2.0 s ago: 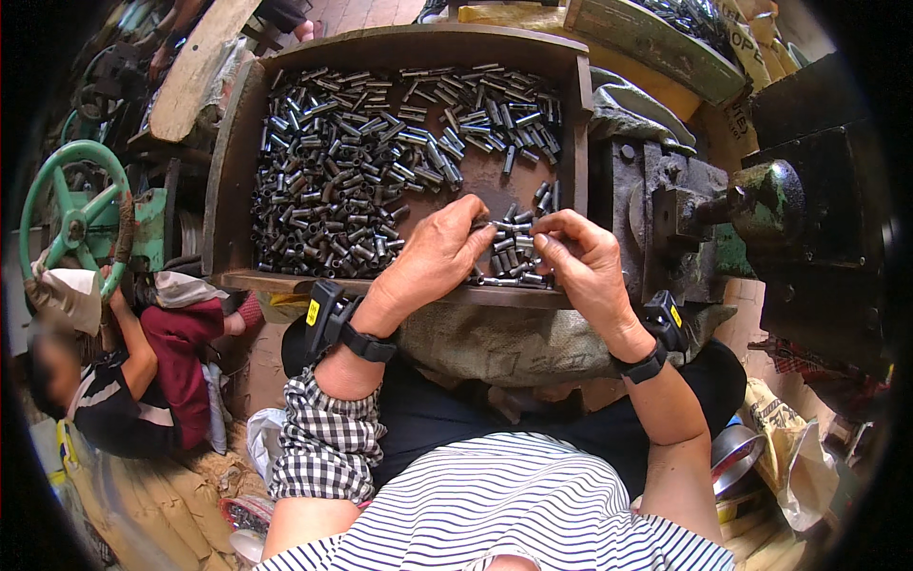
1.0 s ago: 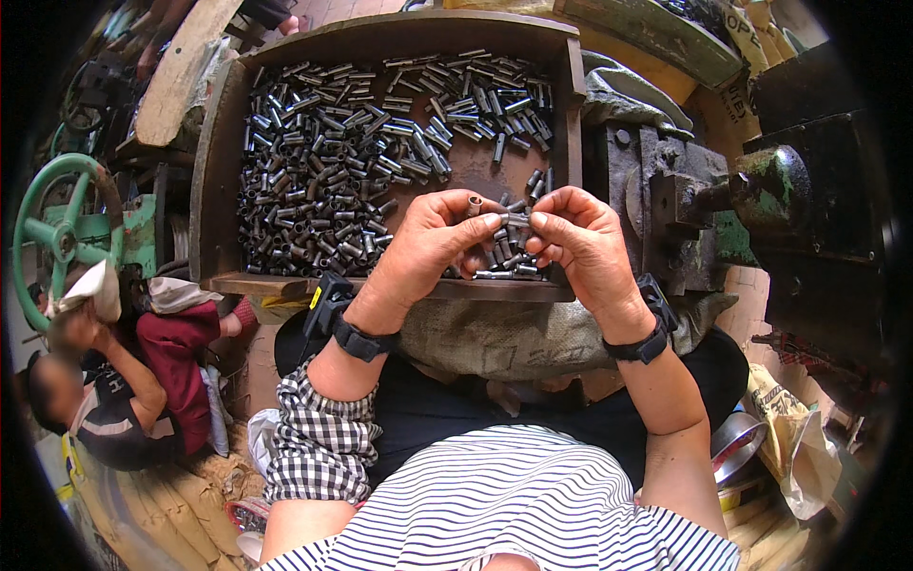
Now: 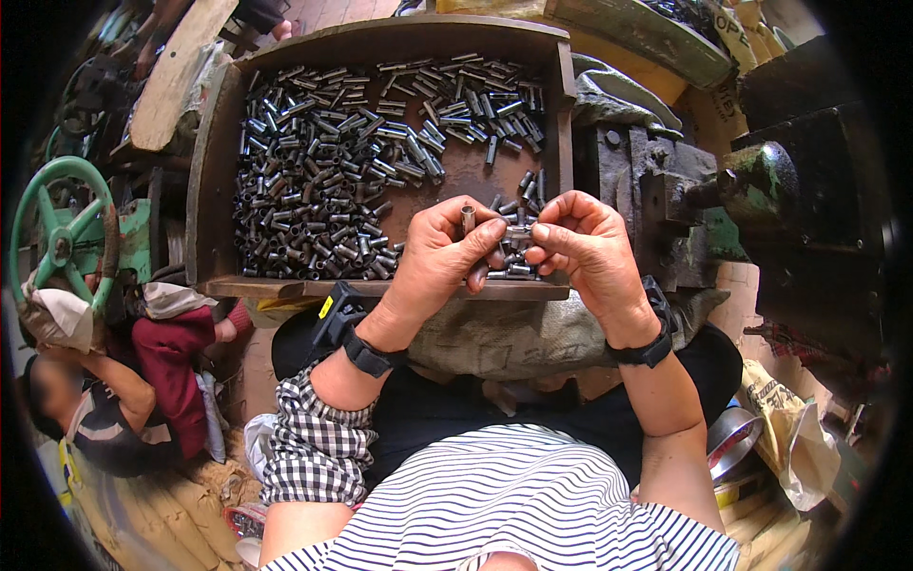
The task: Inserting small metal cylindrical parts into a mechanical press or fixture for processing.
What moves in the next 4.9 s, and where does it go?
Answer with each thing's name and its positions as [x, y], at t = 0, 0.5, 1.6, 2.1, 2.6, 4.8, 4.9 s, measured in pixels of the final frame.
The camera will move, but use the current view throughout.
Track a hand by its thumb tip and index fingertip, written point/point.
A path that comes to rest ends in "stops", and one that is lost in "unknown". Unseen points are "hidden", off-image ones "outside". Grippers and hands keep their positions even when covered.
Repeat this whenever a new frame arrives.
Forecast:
hollow metal sleeve: [468, 218] [480, 234] [587, 172] [595, 166] [613, 178] hidden hidden
small metal cylinder: [518, 231] [523, 248] [622, 188] [629, 188] [637, 197] hidden hidden
red plaid cloth: [806, 347] [806, 347] [815, 333] [859, 351] hidden [845, 355] [845, 355]
left hand: [498, 225]/[500, 231] [516, 250]/[511, 244] [617, 185]/[607, 183] [617, 182]/[610, 181] [636, 196]/[632, 190] [469, 227]/[468, 205] [466, 232]/[465, 211]
right hand: [544, 225]/[548, 218] [536, 244]/[542, 230] [835, 366]/[847, 355] unknown

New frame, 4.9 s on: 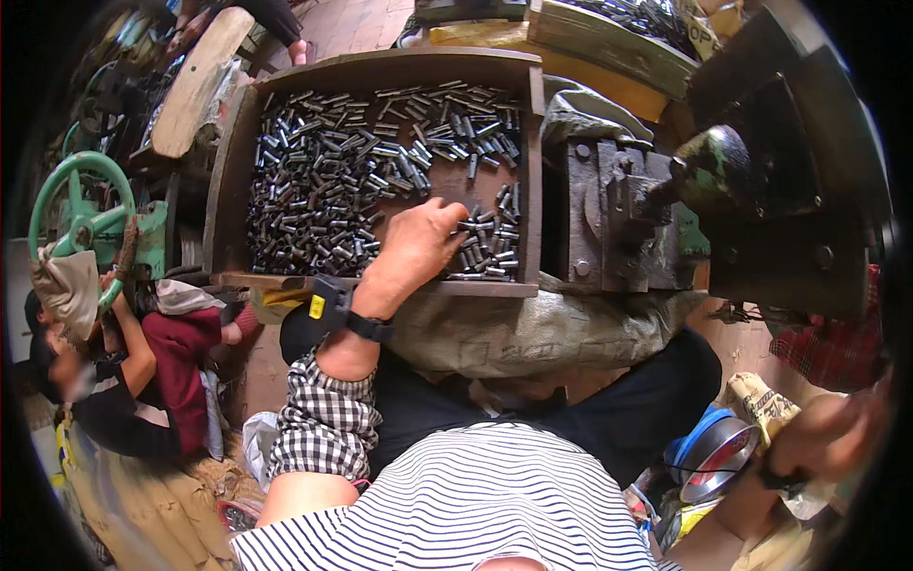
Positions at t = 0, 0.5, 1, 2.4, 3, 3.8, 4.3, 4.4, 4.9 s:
small metal cylinder: hidden hidden [497, 231] [530, 250] [543, 267] [540, 272] [536, 298] hidden hidden
left hand: [459, 233]/[458, 215] [462, 233]/[456, 223] [489, 239]/[488, 219] [510, 252]/[517, 241] [523, 271]/[531, 259] [521, 275]/[516, 262] [531, 324]/[526, 298] [533, 342]/[535, 309] [476, 225]/[481, 206]

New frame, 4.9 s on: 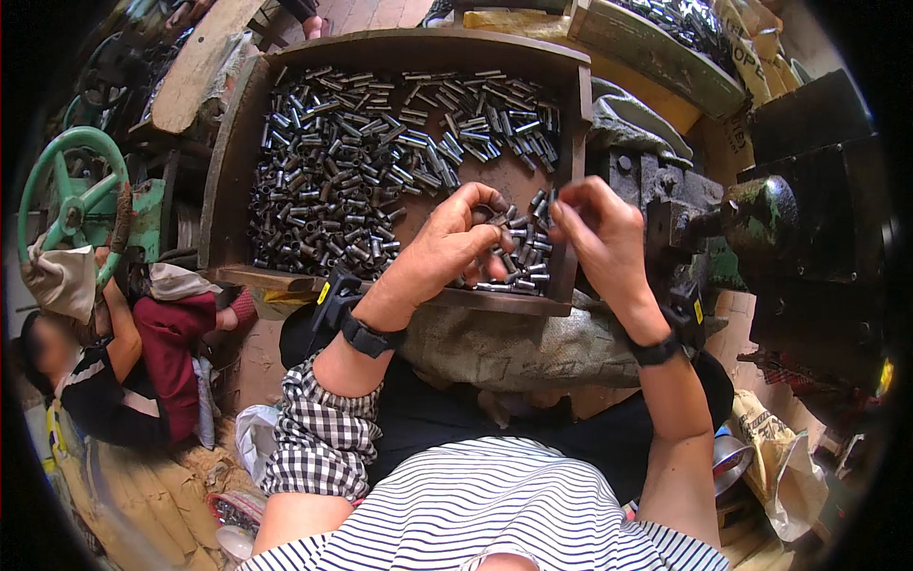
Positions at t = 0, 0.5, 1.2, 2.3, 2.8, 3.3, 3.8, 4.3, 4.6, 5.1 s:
hollow metal sleeve: hidden hidden [481, 212] [501, 239] [498, 233] [503, 238] [504, 240] [513, 263] [516, 258] [512, 243]
shiny metal pin: hidden hidden hidden [549, 253] [553, 250] [555, 256] [557, 260] [564, 269] [565, 269] [562, 259]
left hand: [504, 238]/[511, 215] [504, 232]/[498, 212] [482, 244]/[482, 232] [528, 247]/[534, 241] [525, 239]/[531, 232] [532, 244]/[536, 239] [534, 248]/[538, 243] [545, 266]/[548, 259] [550, 268]/[550, 264] [537, 251]/[542, 249]
right hand: [558, 208]/[564, 201] [529, 145]/[529, 137] [530, 219]/[520, 203] [557, 266]/[555, 263] [567, 260]/[561, 255] [573, 253]/[563, 254] [579, 250]/[568, 256] [584, 253]/[576, 263] [586, 252]/[577, 263] [575, 260]/[571, 259]

